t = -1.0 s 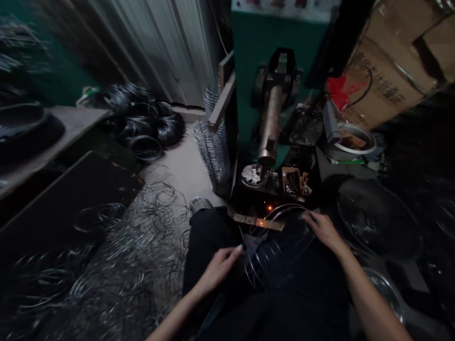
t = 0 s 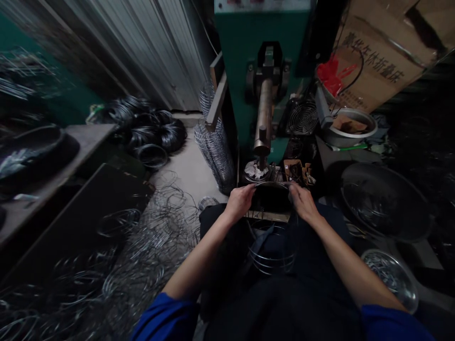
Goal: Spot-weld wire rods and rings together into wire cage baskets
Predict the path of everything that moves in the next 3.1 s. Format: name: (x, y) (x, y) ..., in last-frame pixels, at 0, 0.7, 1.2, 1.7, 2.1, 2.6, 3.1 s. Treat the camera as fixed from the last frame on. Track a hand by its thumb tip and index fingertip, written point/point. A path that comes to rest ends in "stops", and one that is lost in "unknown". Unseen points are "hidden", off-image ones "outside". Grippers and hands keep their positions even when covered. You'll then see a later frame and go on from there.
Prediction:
left hand: (254, 190)/(259, 187) (252, 189)/(257, 189) (247, 180)/(250, 184) stops
right hand: (289, 187)/(282, 186) (282, 187)/(277, 183) (277, 179)/(273, 176) stops

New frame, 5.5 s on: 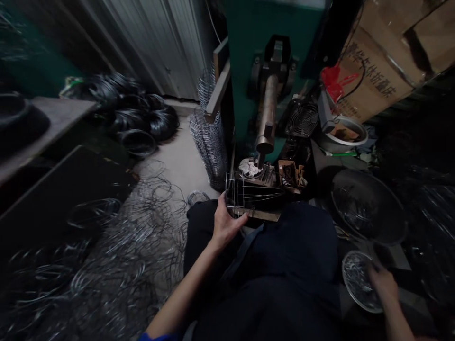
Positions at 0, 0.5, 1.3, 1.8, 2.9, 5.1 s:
wire cage basket with long loop frame: (247, 194) (251, 195) (242, 179) (240, 176) (249, 190) (244, 197)
left hand: (247, 211)/(230, 191) (250, 212)/(234, 192) (242, 197)/(224, 180) (240, 192)/(223, 176) unknown
right hand: (364, 260)/(359, 258) (274, 198)/(267, 195) (265, 180)/(256, 177) (262, 177)/(256, 175) (290, 180)/(287, 180) (338, 215)/(337, 214)

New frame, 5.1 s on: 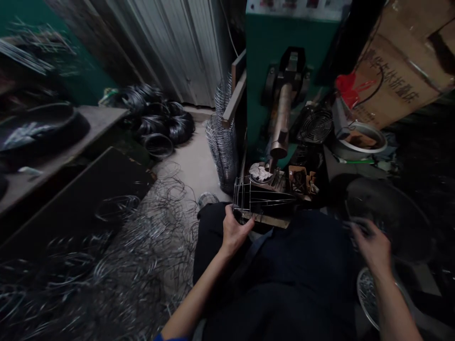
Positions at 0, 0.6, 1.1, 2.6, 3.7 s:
wire cage basket with long loop frame: (256, 200) (253, 195) (250, 185) (254, 177) (257, 193)
left hand: (253, 216)/(239, 209) (251, 210)/(238, 204) (250, 200)/(235, 194) (245, 187)/(236, 180) (250, 203)/(237, 193)
right hand: (353, 226)/(352, 224) (280, 198)/(270, 193) (274, 186)/(267, 182) (280, 179)/(278, 182) (306, 197)/(305, 195)

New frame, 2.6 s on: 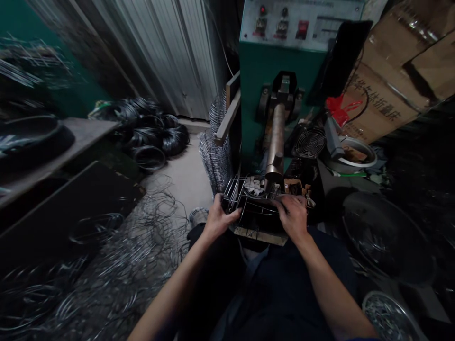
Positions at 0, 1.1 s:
wire cage basket with long loop frame: (249, 198) (253, 216)
left hand: (240, 208)/(230, 200) (245, 228)/(231, 216)
right hand: (276, 200)/(275, 204) (305, 221)/(303, 218)

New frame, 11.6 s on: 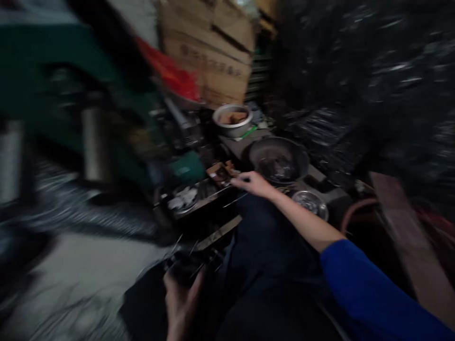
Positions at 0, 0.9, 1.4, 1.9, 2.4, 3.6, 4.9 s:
curved wire grid panel: (188, 263) (148, 250) (152, 247) (190, 275) (191, 281) (152, 253) (134, 234)
long bent wire loop: (235, 197) (189, 217) (190, 216) (200, 212) (214, 218) (183, 228) (165, 208)
left hand: (201, 268)/(181, 267) (168, 262)/(148, 268) (173, 259)/(155, 265) (183, 272)/(191, 268) (179, 297)/(188, 283) (132, 257)/(150, 244) (109, 234)/(132, 230)
right hand: (230, 183)/(239, 190) (195, 203)/(217, 198) (195, 202)/(217, 198) (207, 199)/(227, 197) (221, 207)/(237, 206) (197, 210)/(217, 206) (180, 190)/(201, 186)

